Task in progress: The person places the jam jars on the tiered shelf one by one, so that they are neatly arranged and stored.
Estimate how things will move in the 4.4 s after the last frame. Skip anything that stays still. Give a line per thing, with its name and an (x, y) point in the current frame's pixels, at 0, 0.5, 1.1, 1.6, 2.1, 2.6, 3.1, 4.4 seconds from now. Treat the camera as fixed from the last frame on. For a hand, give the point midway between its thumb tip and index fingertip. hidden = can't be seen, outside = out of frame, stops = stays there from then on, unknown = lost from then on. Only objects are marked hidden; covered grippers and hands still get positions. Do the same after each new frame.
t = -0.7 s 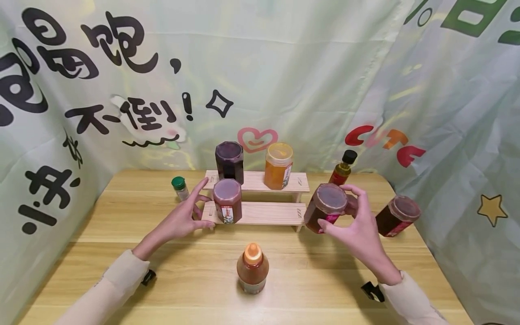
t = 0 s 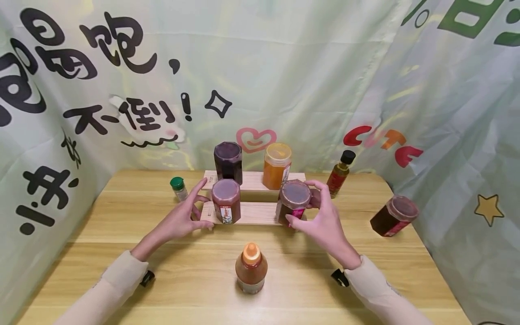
dark jam jar with pink label: (292, 203) (276, 204) (264, 202) stops
right hand: (301, 201) (282, 202) (271, 201) (268, 200) (271, 201) (286, 202) (316, 201) (396, 199)

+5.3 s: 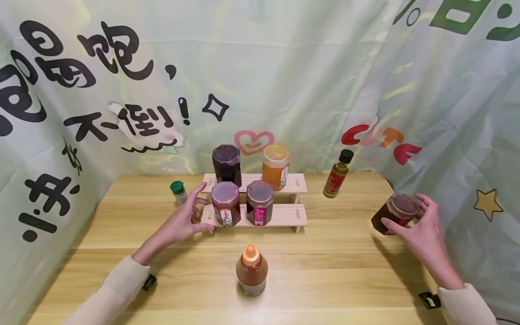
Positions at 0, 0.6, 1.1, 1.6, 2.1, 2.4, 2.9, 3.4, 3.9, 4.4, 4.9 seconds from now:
dark jam jar with pink label: (394, 215) (394, 215) (393, 215) (392, 217) (389, 215) (382, 213) (366, 212) (345, 207) (325, 205) (303, 204) (297, 204)
right hand: (409, 207) (408, 212) (408, 210) (407, 210) (401, 208) (395, 207) (377, 207) (355, 202) (334, 200) (309, 201) (303, 201)

